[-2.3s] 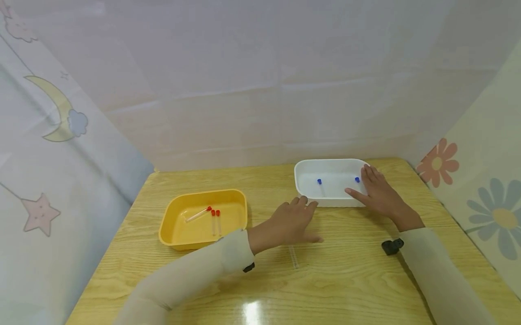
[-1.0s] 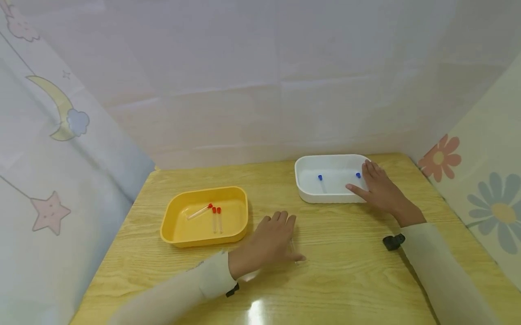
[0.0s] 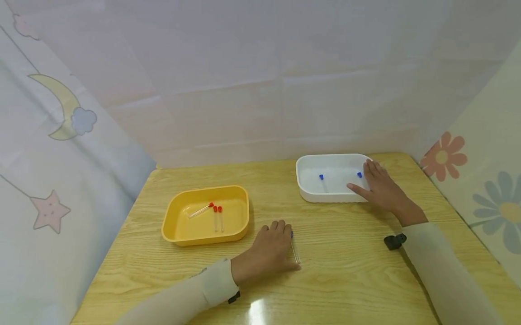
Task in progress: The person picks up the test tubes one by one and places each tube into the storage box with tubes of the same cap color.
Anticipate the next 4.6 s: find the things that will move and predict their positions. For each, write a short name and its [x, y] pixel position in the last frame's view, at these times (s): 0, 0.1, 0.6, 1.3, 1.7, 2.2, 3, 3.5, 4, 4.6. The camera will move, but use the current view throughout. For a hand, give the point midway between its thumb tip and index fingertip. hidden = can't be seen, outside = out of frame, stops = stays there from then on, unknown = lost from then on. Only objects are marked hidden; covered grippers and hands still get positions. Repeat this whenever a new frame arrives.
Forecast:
blue-capped test tube: [295, 247] [295, 247] [295, 247] [295, 243] [297, 235] [295, 223] [295, 210] [300, 203] [305, 197] [311, 187]
left hand: [299, 253] [300, 252] [300, 251] [300, 249] [303, 237] [301, 226] [301, 212] [306, 205] [311, 198] [318, 188]

